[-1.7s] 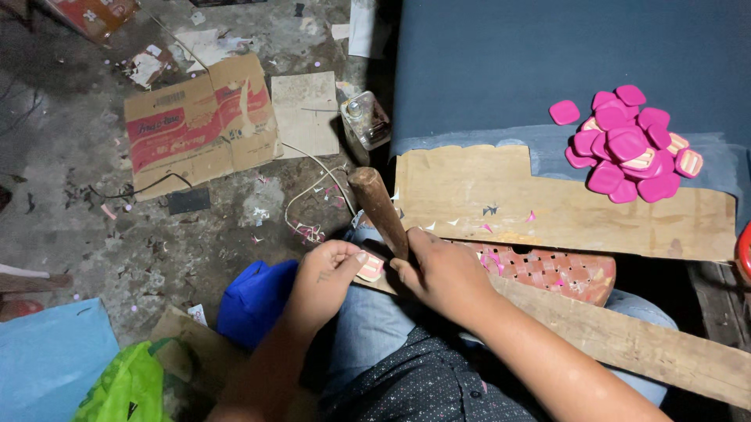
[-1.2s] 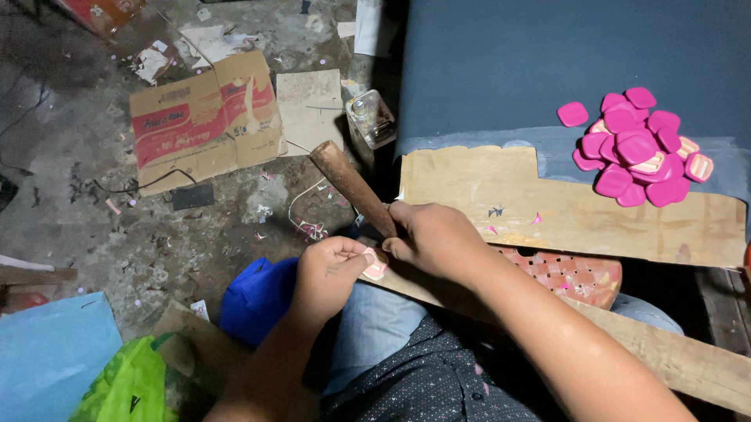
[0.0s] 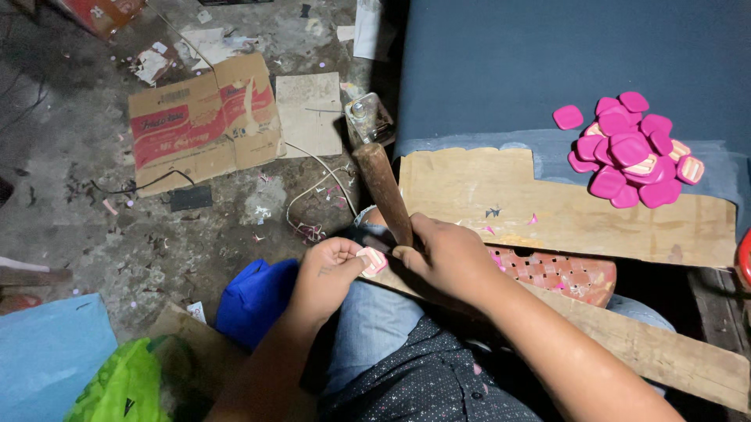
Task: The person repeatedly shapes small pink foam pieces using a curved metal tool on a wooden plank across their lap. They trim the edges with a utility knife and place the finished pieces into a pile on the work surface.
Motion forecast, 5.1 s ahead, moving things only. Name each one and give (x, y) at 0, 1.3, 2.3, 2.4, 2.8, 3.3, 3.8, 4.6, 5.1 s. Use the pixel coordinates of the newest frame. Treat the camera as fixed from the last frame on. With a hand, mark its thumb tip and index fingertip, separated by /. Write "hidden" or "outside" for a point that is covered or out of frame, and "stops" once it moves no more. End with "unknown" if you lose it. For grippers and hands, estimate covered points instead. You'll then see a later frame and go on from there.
wooden-handled cobbler's hammer: (390, 205) (386, 200) (387, 209) (384, 205) (386, 220) (389, 223) (393, 221) (389, 209) (382, 208)
right hand: (399, 255)/(411, 237) (395, 251)/(403, 233) (399, 260)/(412, 241) (393, 253)/(405, 234) (401, 264)/(414, 244) (401, 267)/(416, 247) (399, 269)/(415, 253) (396, 262)/(411, 247) (396, 259)/(403, 240)

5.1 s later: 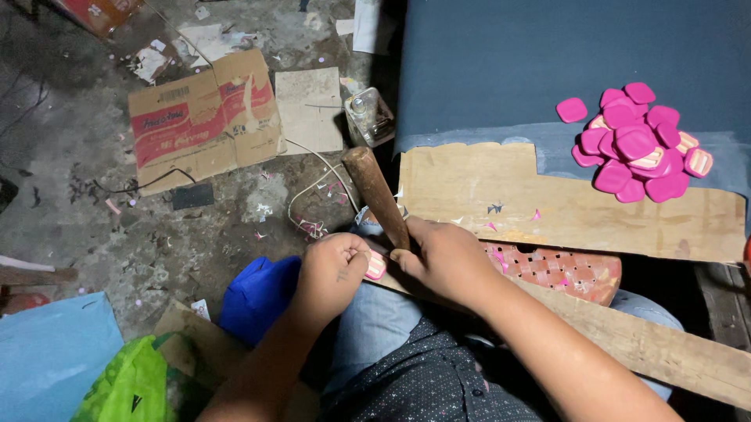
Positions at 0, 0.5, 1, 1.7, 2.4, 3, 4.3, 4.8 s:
wooden-handled cobbler's hammer: (383, 205) (408, 218) (364, 196) (366, 218) (380, 218) (578, 330) (548, 307) (513, 293)
small pink foam piece: (374, 265) (373, 264) (372, 260) (374, 266) (378, 267) (394, 269) (465, 293) hidden
left hand: (362, 253)/(364, 255) (366, 264)/(367, 257) (365, 257)/(368, 251) (368, 258)/(365, 255) (367, 261)/(363, 252) (404, 283)/(395, 267) (465, 318)/(461, 305) (465, 315)/(462, 308)
right hand: (397, 257)/(404, 237) (403, 268)/(415, 248) (385, 243)/(398, 223) (397, 260)/(409, 239) (411, 262)/(423, 244) (575, 327)/(566, 290) (522, 327)/(528, 308) (503, 325)/(500, 297)

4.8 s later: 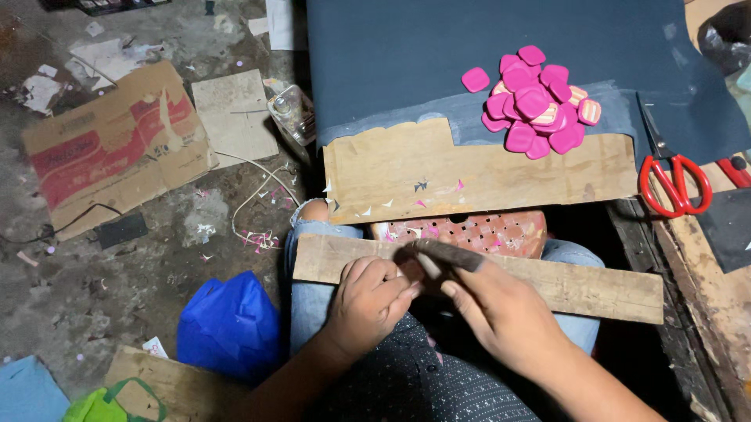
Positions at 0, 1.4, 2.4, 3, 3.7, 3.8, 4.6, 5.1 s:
wooden-handled cobbler's hammer: (452, 263) (455, 263) (456, 268) (441, 263) (428, 285) (438, 271) (435, 276) (497, 272)
left hand: (414, 294)/(409, 287) (406, 294)/(407, 283) (408, 290)/(410, 282) (404, 299)/(407, 283) (411, 305)/(407, 297) (414, 301)/(409, 289) (402, 317)/(409, 284) (414, 298)/(419, 281)
right hand: (448, 295)/(442, 269) (464, 291)/(465, 268) (463, 304)/(467, 278) (445, 296)/(442, 270) (440, 311)/(427, 269) (449, 302)/(446, 267) (440, 308)/(435, 266) (488, 288)/(483, 271)

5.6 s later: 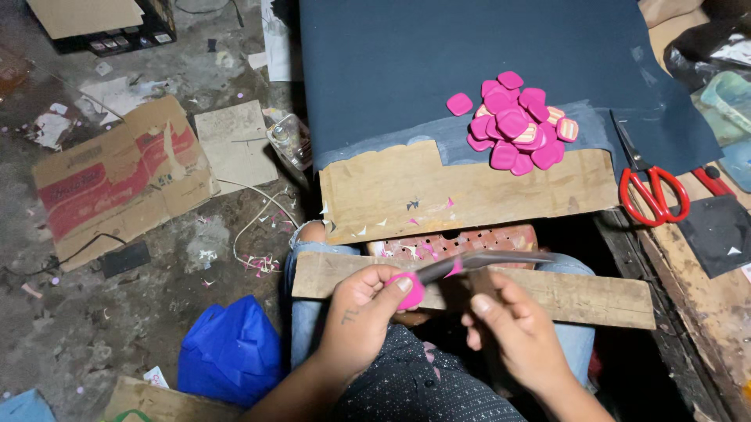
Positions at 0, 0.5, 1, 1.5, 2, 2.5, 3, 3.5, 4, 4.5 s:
wooden-handled cobbler's hammer: (483, 287) (494, 291) (516, 285) (488, 292) (504, 282) (504, 281) (495, 289) (477, 305) (488, 305) (488, 305)
small pink foam piece: (406, 291) (407, 300) (395, 281) (408, 276) (401, 273) (408, 289) (404, 276) (390, 269) (401, 265) (385, 253)
left hand: (401, 285)/(412, 286) (409, 292)/(416, 296) (404, 285)/(393, 264) (411, 279)/(410, 266) (404, 273)/(401, 265) (413, 286)/(411, 276) (407, 273)/(396, 266) (380, 276)/(377, 264) (389, 282)/(395, 276) (378, 267)/(379, 258)
right hand: (491, 299)/(479, 278) (501, 298)/(485, 277) (512, 285)/(499, 276) (483, 299)/(469, 281) (500, 289)/(485, 270) (503, 290)/(488, 275) (490, 293)/(478, 277) (468, 322)/(464, 286) (577, 366)/(593, 316) (579, 289)/(594, 240)

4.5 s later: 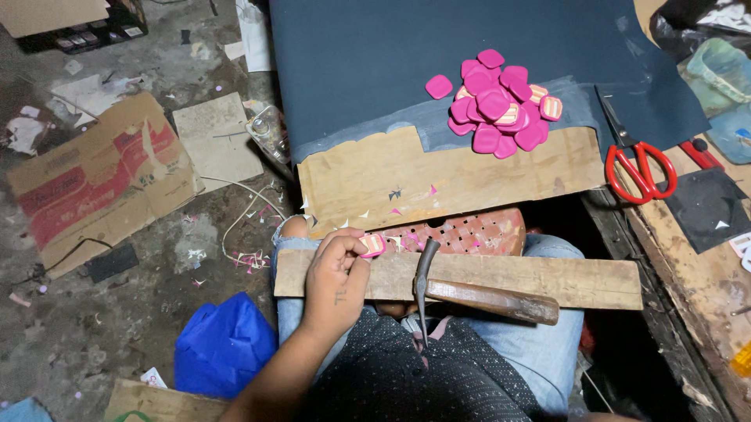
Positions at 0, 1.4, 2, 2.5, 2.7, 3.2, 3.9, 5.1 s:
wooden-handled cobbler's hammer: (472, 297) (466, 295) (449, 289) (432, 280) (431, 281) (427, 282) (439, 246) (522, 221)
small pink foam piece: (371, 245) (374, 248) (361, 241) (363, 236) (349, 226) (313, 210) (293, 190) (289, 212)
long wooden plank: (462, 273) (462, 273) (446, 273) (429, 267) (420, 268) (426, 266) (442, 233) (466, 222)
left hand: (364, 259)/(365, 250) (368, 261)/(366, 253) (357, 254)/(353, 244) (364, 236)/(353, 227) (346, 225)/(337, 220) (314, 198)/(312, 207) (285, 178)/(282, 184) (281, 206)/(278, 207)
right hand: (559, 278)/(572, 226) (419, 287)/(430, 256) (461, 308)/(448, 244) (450, 296)/(435, 238) (446, 297)/(432, 242) (445, 295)/(432, 243) (456, 264)/(436, 217) (520, 239)/(533, 220)

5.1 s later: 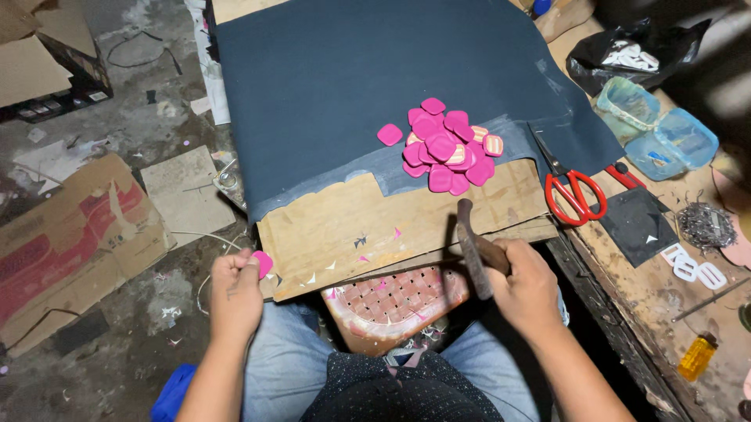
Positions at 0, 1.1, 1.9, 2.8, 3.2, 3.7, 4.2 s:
wooden-handled cobbler's hammer: (483, 250) (491, 216) (499, 222) (505, 209) (518, 213) stops
small pink foam piece: (261, 264) (374, 275) hidden (377, 248) (384, 243) (356, 261) (325, 270)
black square slab: (638, 226) (638, 226) (638, 226) (638, 226) (628, 219) (651, 226) (450, 251)
left hand: (252, 258)/(249, 259) (377, 267)/(371, 263) unknown
right hand: (483, 268)/(492, 249) (472, 244)/(480, 227) (378, 262)/(382, 257) (513, 221)/(518, 219) (608, 226)/(664, 216) (676, 214)/(696, 208) (492, 251)/(493, 236)

